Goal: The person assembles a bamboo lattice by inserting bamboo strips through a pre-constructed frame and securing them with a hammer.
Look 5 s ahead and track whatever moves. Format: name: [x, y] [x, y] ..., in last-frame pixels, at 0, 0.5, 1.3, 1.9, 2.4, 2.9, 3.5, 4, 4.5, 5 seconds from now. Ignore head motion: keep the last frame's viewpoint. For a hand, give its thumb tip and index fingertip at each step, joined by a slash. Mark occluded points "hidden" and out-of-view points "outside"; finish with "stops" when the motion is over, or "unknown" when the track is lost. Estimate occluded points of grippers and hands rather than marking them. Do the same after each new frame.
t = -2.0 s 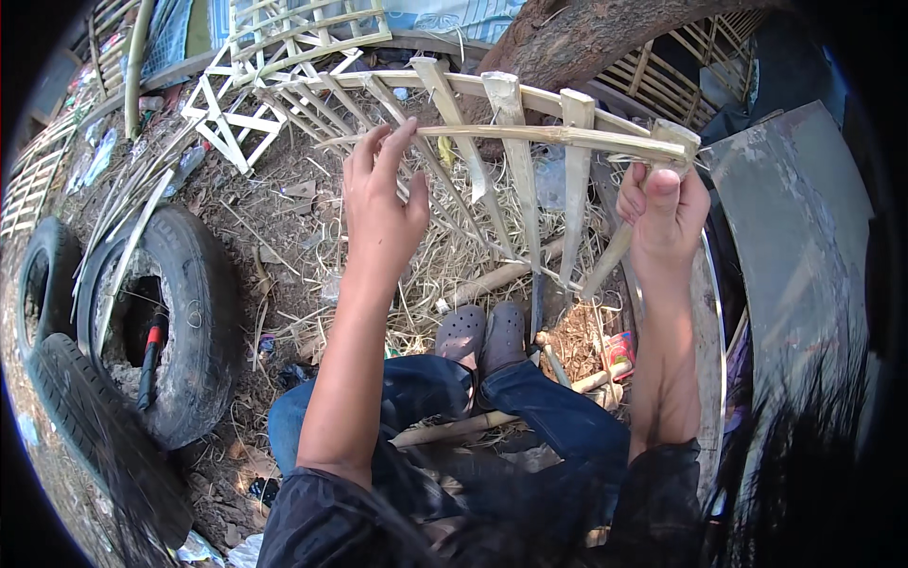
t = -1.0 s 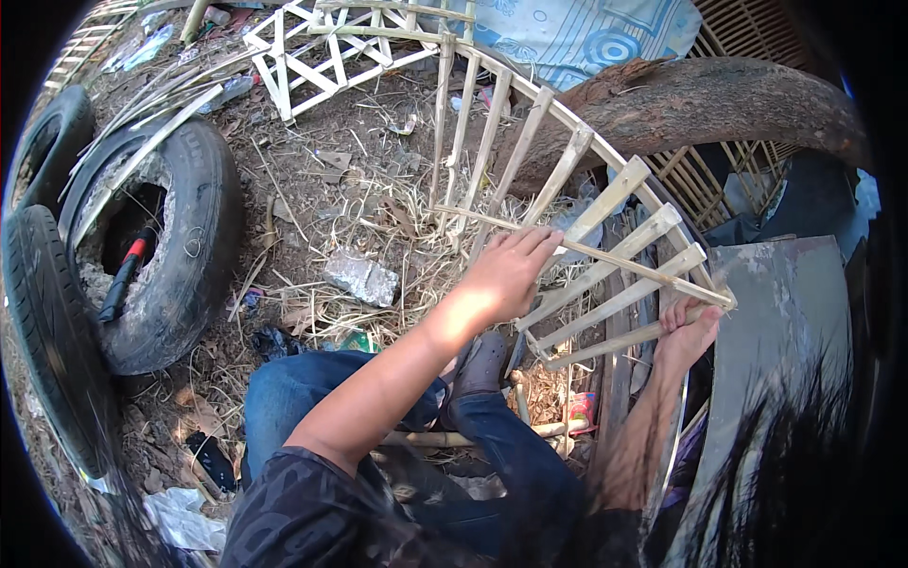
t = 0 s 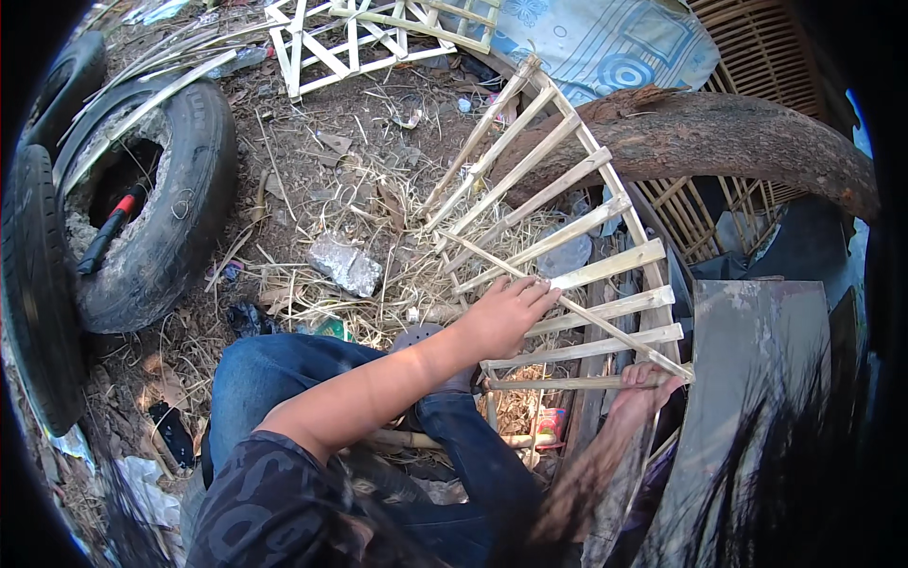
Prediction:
bamboo slat frame with diagonal brace: [553, 248] [561, 275] [555, 280] [551, 264] [559, 251] [574, 255] [559, 244] [561, 260] [553, 271] [511, 299]
left hand: [520, 327]/[557, 291] [523, 319]/[546, 294] [522, 241]/[536, 228] [541, 253]/[564, 219] [520, 269]/[539, 225] [500, 290]/[516, 246] [499, 320]/[507, 286] [549, 271]/[596, 222] [523, 265]/[568, 228] [418, 213]/[415, 169]
right hand: [684, 382]/[660, 360] [633, 380]/[619, 387] [608, 422]/[586, 391] [624, 418]/[598, 399] [660, 368]/[639, 362] [668, 341]/[654, 335] [662, 350]/[653, 344] [613, 388]/[610, 376] [572, 393]/[580, 379] [500, 421]/[511, 402]

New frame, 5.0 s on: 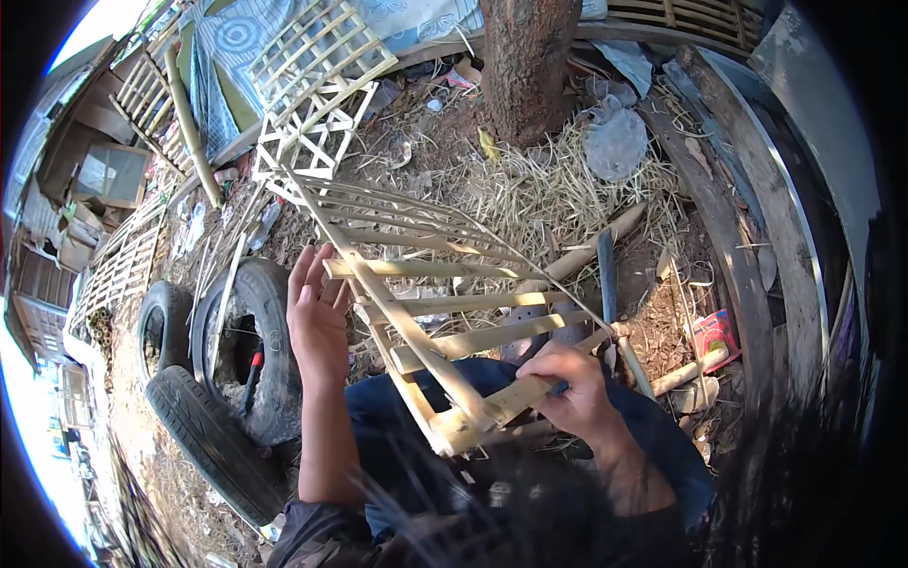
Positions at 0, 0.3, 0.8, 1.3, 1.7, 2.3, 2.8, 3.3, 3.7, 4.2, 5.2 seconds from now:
bamboo slat frame with diagonal brace: [447, 277] [426, 334] [413, 344] [432, 342] [451, 323] [539, 223] [523, 232] [538, 216] [539, 214] [554, 189] [580, 164]
left hand: [305, 285]/[314, 249] [270, 358]/[309, 343] [276, 350]/[320, 339] [302, 357]/[318, 348] [335, 346]/[350, 341] [444, 287]/[450, 281] [396, 261]/[351, 217] [535, 320]/[511, 262] [525, 310]/[506, 246] [534, 280]/[509, 210] [484, 244]/[460, 233]
right hand: [522, 397]/[523, 373] [464, 454]/[455, 436] [441, 481]/[446, 451] [452, 480]/[474, 444] [511, 439]/[531, 395] [663, 326]/[631, 313] [673, 324]/[633, 309] [687, 321]/[647, 305] [713, 320]/[667, 302] [666, 283]/[666, 266] [743, 139]/[714, 138]

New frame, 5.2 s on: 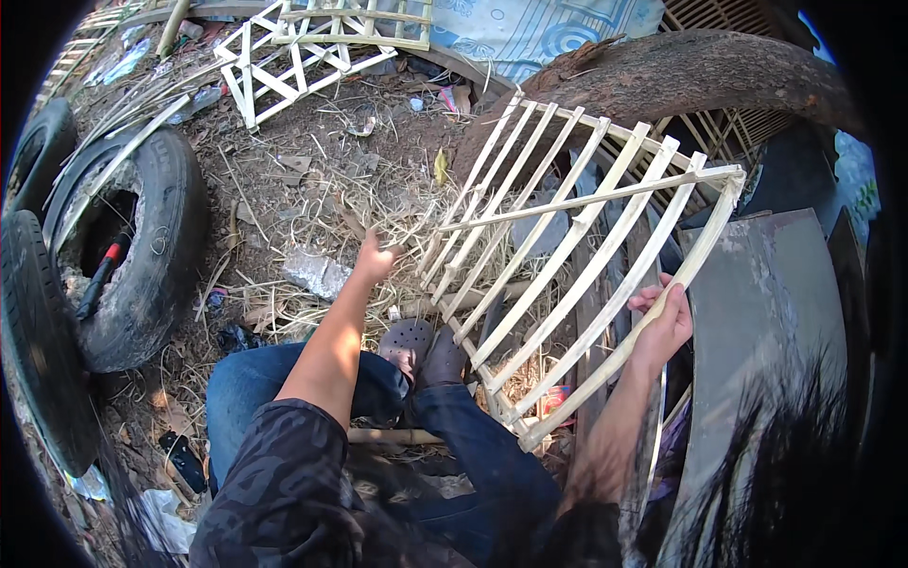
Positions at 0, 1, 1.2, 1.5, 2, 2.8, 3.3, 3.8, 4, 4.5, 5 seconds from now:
bamboo slat frame with diagonal brace: [567, 241] [503, 279] [425, 295] [374, 283] [344, 260] [352, 252] [348, 253] [343, 255] [349, 260] stops
left hand: [402, 248]/[378, 226] [267, 218]/[249, 268] [176, 221]/[155, 278] [164, 255]/[162, 300] [240, 265]/[235, 303] [234, 254]/[234, 299] [211, 243]/[222, 284] [204, 247]/[196, 281] [217, 246]/[230, 292] [236, 270]/[233, 305] [234, 269]/[231, 305]
right hand: [681, 285]/[660, 275] [650, 326]/[633, 325] [567, 297]/[549, 302] [501, 268]/[490, 272] [485, 406]/[491, 377] [443, 433]/[447, 404] [435, 438]/[437, 410] [439, 438]/[442, 411] [436, 439]/[440, 411] [430, 438]/[434, 414] [426, 438]/[428, 415]

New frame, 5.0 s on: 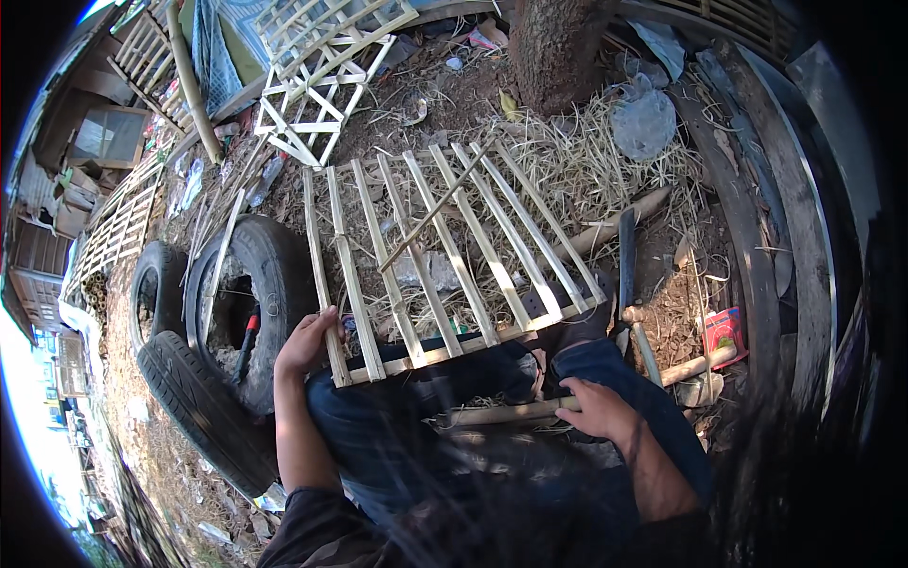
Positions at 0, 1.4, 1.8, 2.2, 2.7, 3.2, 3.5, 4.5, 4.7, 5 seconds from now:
bamboo slat frame with diagonal brace: [443, 256] [447, 255] [446, 256] [448, 256] [447, 257] [449, 258] [467, 265] [490, 281] [482, 291] [480, 289]
left hand: [330, 306]/[341, 334] [330, 307]/[340, 335] [329, 306]/[340, 334] [330, 306]/[340, 333] [330, 306]/[340, 335] [326, 305]/[341, 332] [366, 324]/[390, 351] [516, 424]/[521, 444] [520, 424]/[525, 445] [524, 423]/[529, 444]
right hand: [561, 413]/[567, 384] [559, 413]/[566, 385] [558, 414]/[565, 385] [557, 415]/[564, 387] [558, 414]/[564, 388] [555, 416]/[562, 390] [561, 409]/[566, 381] [494, 331]/[516, 329] [467, 336]/[493, 338] [443, 333]/[470, 332]

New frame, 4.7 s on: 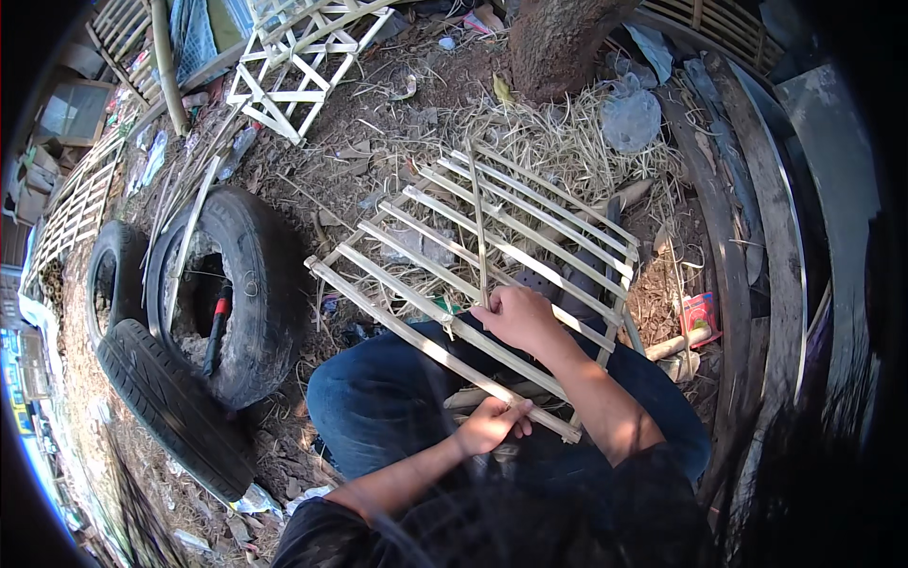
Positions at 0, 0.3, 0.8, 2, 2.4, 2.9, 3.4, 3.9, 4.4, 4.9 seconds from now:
bamboo slat frame with diagonal brace: [490, 267] [487, 265] [481, 272] [491, 277] [494, 277] [486, 268] [485, 270] [483, 272] [482, 271] [534, 321]
left hand: [531, 401]/[534, 422] [534, 401]/[536, 421] [540, 402]/[541, 424] [533, 403]/[532, 424] [532, 399]/[531, 425] [554, 407]/[561, 415] [571, 411]/[575, 405] [569, 410]/[574, 400] [587, 438]/[590, 423] [561, 442]/[561, 432]
right hand: [475, 313]/[498, 316] [449, 310]/[475, 310] [445, 312]/[465, 316] [469, 327]/[491, 327] [474, 324]/[491, 326] [410, 303]/[427, 310] [398, 318]/[413, 320] [404, 333]/[427, 324] [427, 353]/[432, 337] [528, 460]/[522, 445]

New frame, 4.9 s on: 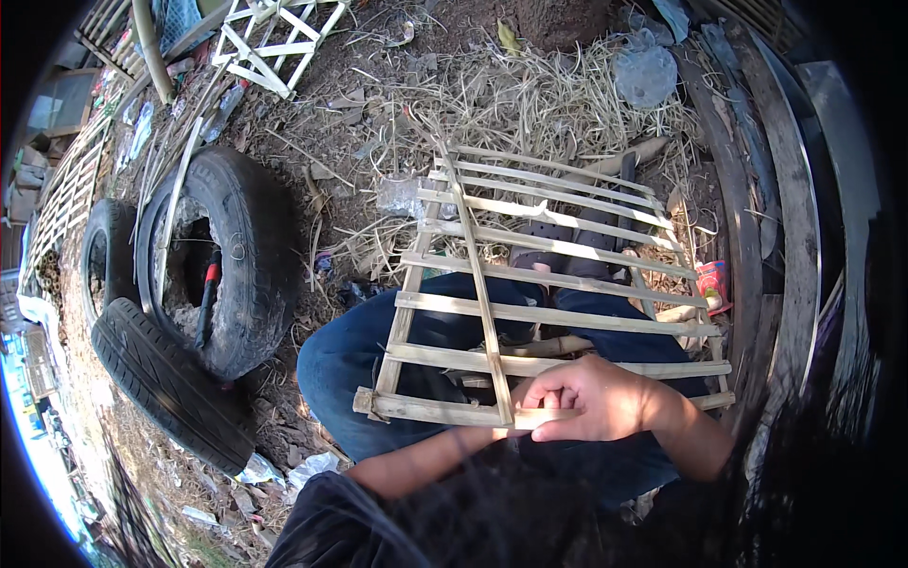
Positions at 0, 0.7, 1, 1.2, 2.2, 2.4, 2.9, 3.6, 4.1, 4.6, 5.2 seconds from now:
bamboo slat frame with diagonal brace: [546, 281] [606, 311] [620, 316] [625, 306] [436, 161] [440, 151] [447, 153] [453, 161] [451, 162] [462, 160] [461, 160]
left hand: [569, 412]/[568, 400] [456, 347]/[477, 338] [467, 381]/[477, 343] [461, 406]/[474, 349] [373, 242]/[372, 231] [382, 245]/[381, 233] [380, 252]/[381, 239] [382, 252]/[381, 246] [377, 255]/[376, 249] stops
right hand: [538, 439]/[531, 420] [608, 472]/[603, 450] [599, 496]/[612, 472] [600, 522]/[608, 495] [489, 270]/[493, 254] [496, 269]/[495, 240] [560, 343]/[560, 296] unknown

